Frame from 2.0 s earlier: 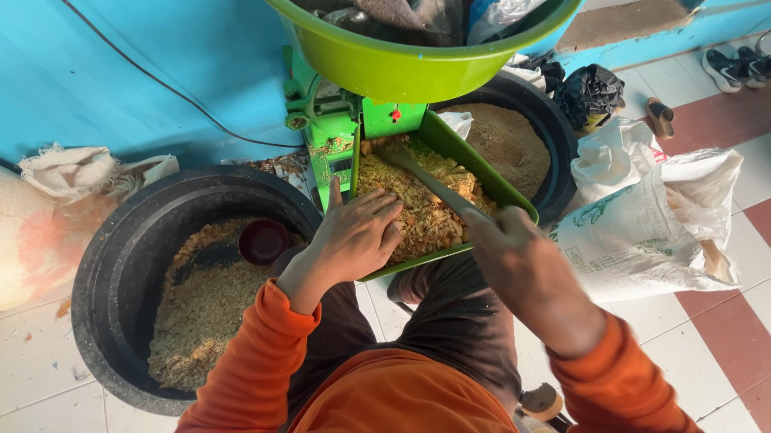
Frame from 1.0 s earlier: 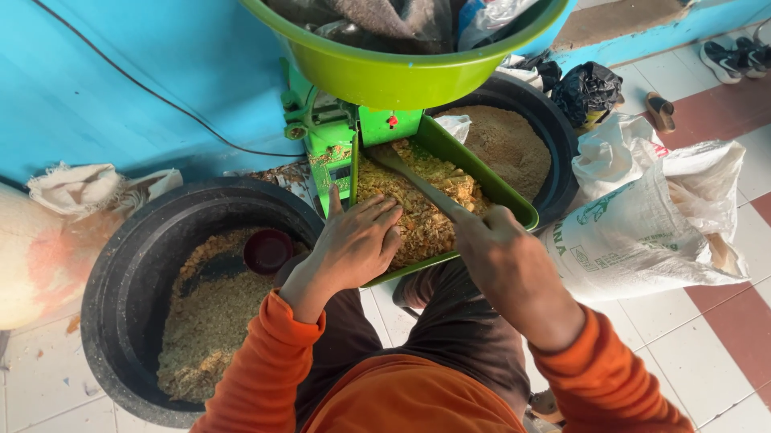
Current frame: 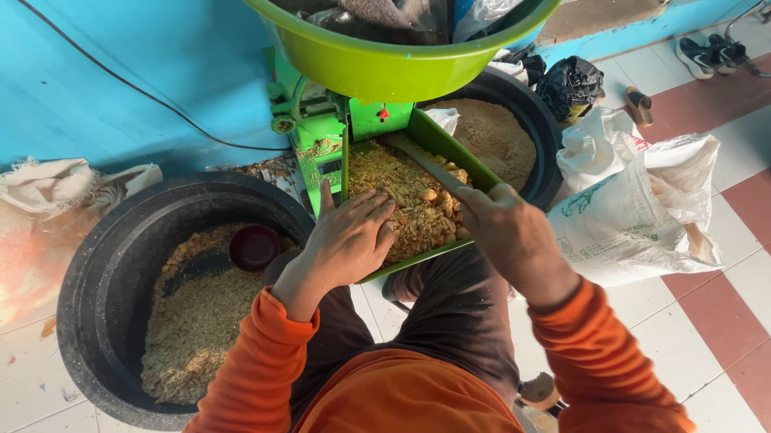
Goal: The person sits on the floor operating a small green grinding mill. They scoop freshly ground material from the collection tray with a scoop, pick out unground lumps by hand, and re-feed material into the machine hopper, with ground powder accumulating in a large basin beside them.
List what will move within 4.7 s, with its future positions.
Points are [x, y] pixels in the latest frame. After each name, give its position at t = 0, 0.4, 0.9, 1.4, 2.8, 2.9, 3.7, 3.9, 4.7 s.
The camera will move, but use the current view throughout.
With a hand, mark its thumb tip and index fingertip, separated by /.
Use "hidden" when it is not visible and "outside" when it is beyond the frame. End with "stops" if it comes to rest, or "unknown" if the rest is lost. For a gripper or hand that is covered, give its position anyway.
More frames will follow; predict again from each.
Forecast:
long wooden spatula: [443, 177] [463, 164] [528, 191] [480, 180] [463, 172] [461, 175] [453, 174] [484, 189] [450, 173]
left hand: [387, 226]/[387, 203] [392, 221]/[390, 196] [405, 207]/[401, 195] [382, 203]/[382, 195] [390, 190]/[383, 186] [392, 191]/[384, 183] stops
right hand: [463, 206]/[464, 189] [501, 182]/[495, 165] [587, 213]/[587, 194] [515, 208]/[521, 195] [494, 199]/[501, 192] [503, 202]/[508, 194] [496, 206]/[498, 195] [530, 221]/[534, 208] [477, 200]/[483, 190]

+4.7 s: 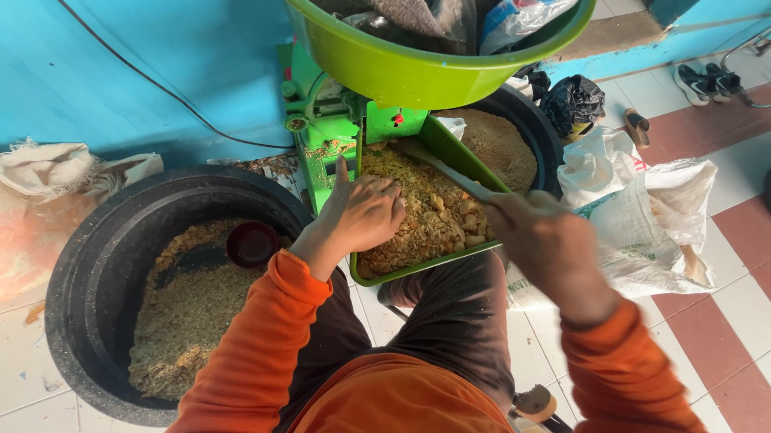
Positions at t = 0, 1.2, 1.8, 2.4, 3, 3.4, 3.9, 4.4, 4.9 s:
long wooden spatula: [463, 182] [465, 184] [499, 195] [487, 202] [499, 209] [509, 213] [501, 207] [503, 210] [507, 212]
left hand: [399, 200]/[393, 188] [396, 201]/[394, 189] [396, 200]/[393, 191] [384, 176]/[383, 172] [382, 145]/[377, 153] [384, 138]/[387, 139] [382, 137]/[378, 147] [384, 142]/[382, 149] [374, 130]/[370, 137]
right hand: [488, 210]/[494, 201] [493, 212]/[499, 202] [550, 223]/[552, 211] [534, 241]/[535, 230] [542, 250]/[546, 235] [553, 255]/[557, 240] [546, 250]/[548, 232] [544, 253]/[550, 238] [551, 247]/[555, 233]

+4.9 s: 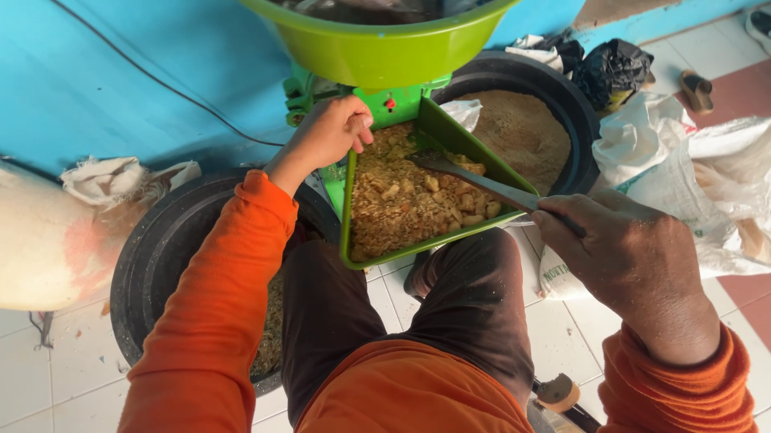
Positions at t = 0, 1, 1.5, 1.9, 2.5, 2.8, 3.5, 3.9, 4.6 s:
long wooden spatula: [494, 188] [426, 177] [423, 166] [510, 182] [439, 159] [438, 175] [543, 186] [501, 168] [425, 173]
left hand: [370, 118]/[368, 125] [252, 393]/[240, 402] [262, 264]/[246, 246] [382, 215]/[383, 193] [392, 213]/[393, 198] [391, 214]/[392, 196] [393, 209]/[393, 200] [399, 199]/[397, 181] [398, 205]/[398, 190]
right hand: [541, 222]/[547, 207] [464, 203]/[475, 197] [446, 189]/[457, 188] [585, 208]/[587, 196] [462, 185]/[469, 176] [474, 206]/[484, 198] [653, 215]/[656, 201] [545, 194]/[557, 183] [448, 205]/[465, 200]

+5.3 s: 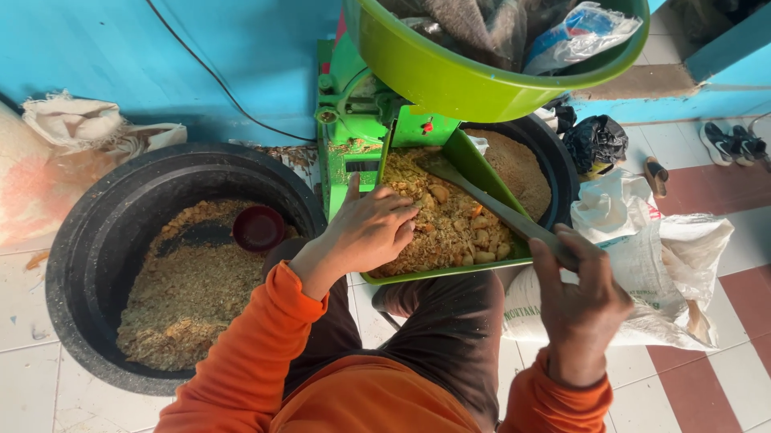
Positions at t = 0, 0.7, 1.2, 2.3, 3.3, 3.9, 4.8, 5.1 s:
long wooden spatula: [499, 209] [470, 197] [468, 202] [480, 199] [469, 217] [463, 226] [606, 227] [536, 251]
right hand: [541, 244]/[564, 240] [495, 231]/[509, 230] [499, 237]/[512, 232] [506, 233]/[520, 230] [483, 260]/[496, 249] [513, 311]/[529, 297] [612, 306]/[613, 298] [583, 315]/[591, 288]

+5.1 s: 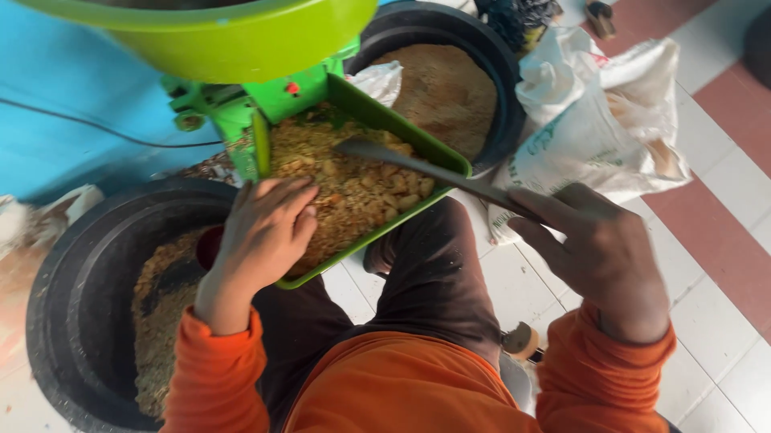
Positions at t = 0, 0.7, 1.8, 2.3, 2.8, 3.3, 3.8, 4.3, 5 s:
long wooden spatula: [448, 178] [379, 156] [380, 154] [535, 94] [537, 127] [462, 110] [518, 85] [496, 46] [501, 60]
left hand: [310, 208]/[312, 186] [318, 208]/[317, 186] [313, 208]/[315, 188] [307, 210]/[310, 187] [285, 235]/[288, 212] [276, 245]/[279, 230] [276, 243]/[278, 229] [263, 251]/[264, 241] [277, 229]/[280, 211]
right hand: [516, 225]/[514, 194] [418, 191]/[413, 172] [470, 209]/[465, 183] [565, 174]/[559, 156] [517, 135]/[524, 140] [456, 123]/[460, 129] [492, 93]/[491, 96] [486, 70]/[489, 54] [483, 124]/[481, 119]

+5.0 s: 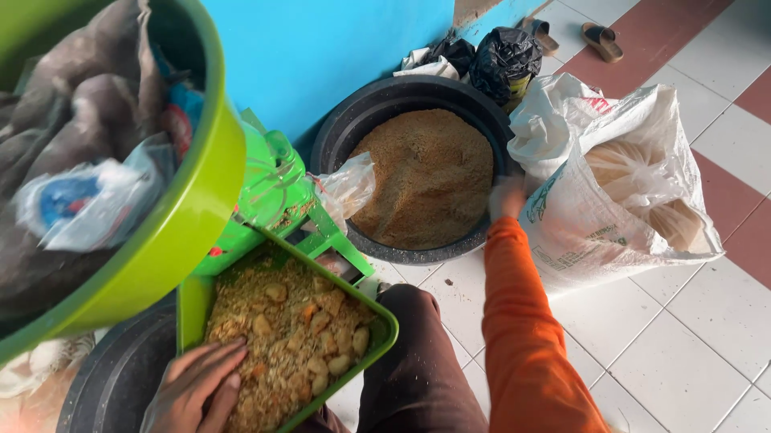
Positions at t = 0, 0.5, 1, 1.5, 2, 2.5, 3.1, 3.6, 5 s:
long wooden spatula: [469, 140] [469, 161] [327, 348] [288, 349] [297, 322] [279, 337] [319, 328] [293, 366] [257, 345]
left hand: [235, 375]/[241, 350] [249, 372]/[249, 343] [255, 360]/[257, 333] [261, 351]/[267, 326] [262, 337]/[260, 311] [260, 307]/[262, 328] [268, 303]/[250, 345] [252, 336]/[254, 332] [253, 375]/[251, 365]
right hand: [468, 200]/[467, 193] [484, 198]/[488, 190] [409, 380]/[391, 355] [325, 379]/[315, 349] [352, 354]/[343, 331] [320, 368]/[309, 343] [381, 353]/[385, 334] [323, 385]/[360, 363] [302, 368]/[317, 360]

